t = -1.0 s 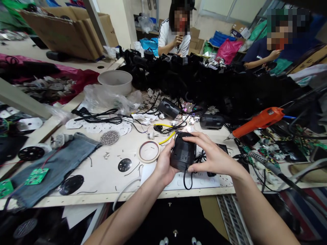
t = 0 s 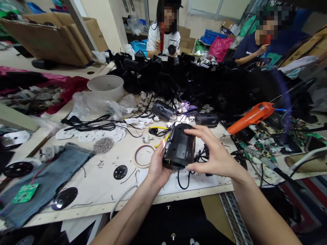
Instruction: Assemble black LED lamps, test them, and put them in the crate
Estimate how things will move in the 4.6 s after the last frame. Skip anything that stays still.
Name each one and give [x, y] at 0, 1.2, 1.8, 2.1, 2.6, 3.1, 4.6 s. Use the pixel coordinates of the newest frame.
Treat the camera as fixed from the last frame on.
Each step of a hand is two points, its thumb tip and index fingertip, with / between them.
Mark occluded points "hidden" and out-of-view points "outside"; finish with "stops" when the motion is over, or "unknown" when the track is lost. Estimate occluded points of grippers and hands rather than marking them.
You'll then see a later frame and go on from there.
black LED lamp with power cord: [175, 157] [178, 154] [179, 155] [179, 155] [180, 156] [176, 149] [173, 143]
black curved lamp cover: [181, 144] [179, 149] [180, 151] [180, 151] [180, 153] [177, 146] [173, 141]
left hand: [164, 140]/[176, 141] [165, 140]/[178, 144] [168, 141]/[178, 143] [169, 140]/[178, 142] [180, 147]/[177, 143] [178, 143]/[178, 142] [179, 140]/[167, 137]
right hand: [188, 163]/[186, 131] [184, 167]/[182, 139] [185, 169]/[180, 141] [185, 168]/[181, 141] [185, 170]/[178, 142] [190, 147]/[189, 133] [187, 159]/[184, 168]

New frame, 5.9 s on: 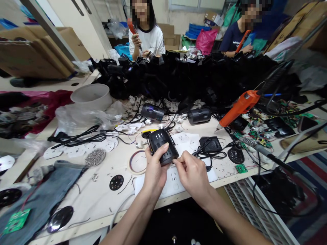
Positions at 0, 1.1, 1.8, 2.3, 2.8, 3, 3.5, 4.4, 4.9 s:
black LED lamp with power cord: [162, 146] [161, 147] [160, 147] [163, 164] [175, 165] [179, 156] [170, 150] [170, 150] [167, 146]
black curved lamp cover: [162, 145] [161, 146] [160, 145] [163, 169] [174, 168] [179, 154] [170, 147] [170, 142] [167, 139]
left hand: [168, 144]/[157, 141] [166, 146]/[155, 142] [166, 150]/[156, 145] [171, 180]/[153, 148] [183, 181]/[167, 148] [186, 163]/[172, 140] [169, 144]/[172, 145] [166, 138]/[176, 141] [160, 138]/[168, 137]
right hand: [179, 159]/[179, 167] [178, 161]/[177, 169] [164, 159]/[171, 157] [169, 165]/[177, 144] [177, 166]/[176, 147] [180, 142]/[177, 141] [180, 139]/[179, 141] [177, 134]/[178, 137] [186, 147]/[182, 161]

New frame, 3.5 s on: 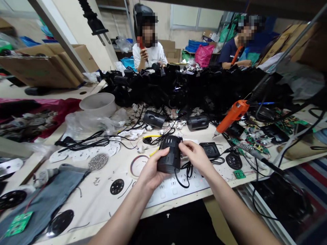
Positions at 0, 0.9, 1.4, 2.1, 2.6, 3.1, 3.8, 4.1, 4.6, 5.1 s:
black LED lamp with power cord: [170, 154] [170, 155] [167, 150] [172, 157] [221, 214] [218, 208] [221, 214] [217, 213] [221, 213] [221, 214]
black curved lamp cover: [170, 152] [170, 147] [167, 143] [172, 155] [223, 214] [220, 208] [222, 214] [218, 213] [223, 214] [222, 215]
left hand: [169, 149]/[172, 150] [167, 143]/[176, 146] [161, 142]/[168, 142] [179, 161]/[166, 147] [226, 235]/[220, 193] unknown
right hand: [180, 144]/[178, 146] [177, 139]/[178, 143] [185, 150]/[181, 164] [176, 177]/[172, 168] [242, 203]/[225, 193] [233, 226]/[222, 214] [234, 232]/[226, 222] [236, 232]/[228, 224] [238, 230]/[235, 228] [241, 230]/[237, 227]

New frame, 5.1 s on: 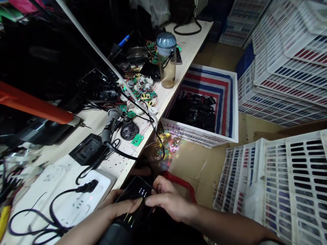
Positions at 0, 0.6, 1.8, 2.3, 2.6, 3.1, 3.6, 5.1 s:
black LED lamp with power cord: [131, 206] [131, 206] [131, 207] [131, 207] [131, 207] [118, 228] hidden outside
black curved lamp cover: [132, 205] [133, 204] [133, 205] [133, 206] [132, 206] [121, 225] hidden outside
left hand: [139, 194]/[135, 198] [138, 198]/[131, 196] [140, 197]/[134, 198] [139, 200]/[131, 198] [138, 197]/[129, 197] [124, 229]/[124, 192] unknown
right hand: [144, 204]/[154, 191] [144, 203]/[155, 191] [144, 203]/[155, 191] [144, 204]/[155, 191] [144, 206]/[154, 192] [140, 223]/[144, 193] unknown

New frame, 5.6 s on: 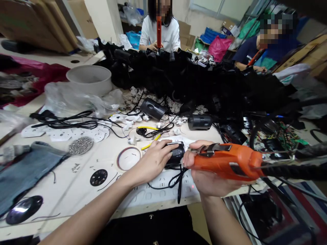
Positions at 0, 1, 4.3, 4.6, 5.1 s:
black LED lamp with power cord: [171, 155] [171, 154] [169, 157] [160, 171] [154, 211]
black curved lamp cover: [171, 153] [171, 152] [170, 155] [161, 168] [154, 209]
orange electric screwdriver: [225, 162] [214, 168] [244, 128] stops
left hand: [172, 153]/[179, 146] [172, 153]/[180, 146] [173, 151]/[170, 147] [163, 159]/[164, 161] [153, 210]/[150, 172]
right hand: [254, 182]/[196, 148] [248, 187]/[188, 156] [242, 140]/[253, 134] [208, 169]/[206, 160] [177, 190]/[175, 183]

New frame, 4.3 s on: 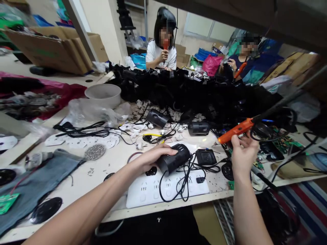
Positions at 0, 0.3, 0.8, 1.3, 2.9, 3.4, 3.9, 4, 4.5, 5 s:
black LED lamp with power cord: [174, 159] [167, 169] [163, 203] [214, 236] [212, 242] [190, 209] [172, 181] [171, 183] [157, 177] [205, 221]
black curved lamp cover: [174, 157] [168, 167] [163, 201] [214, 235] hidden hidden [172, 180] [170, 182] [152, 182] [203, 220]
left hand: [177, 152]/[174, 150] [169, 158]/[170, 162] [164, 199]/[158, 172] outside/[227, 200] outside/[214, 234] unknown
right hand: [235, 140]/[244, 135] [209, 168]/[207, 160] [183, 184]/[180, 180] [226, 243]/[212, 232] [212, 192]/[211, 185] unknown

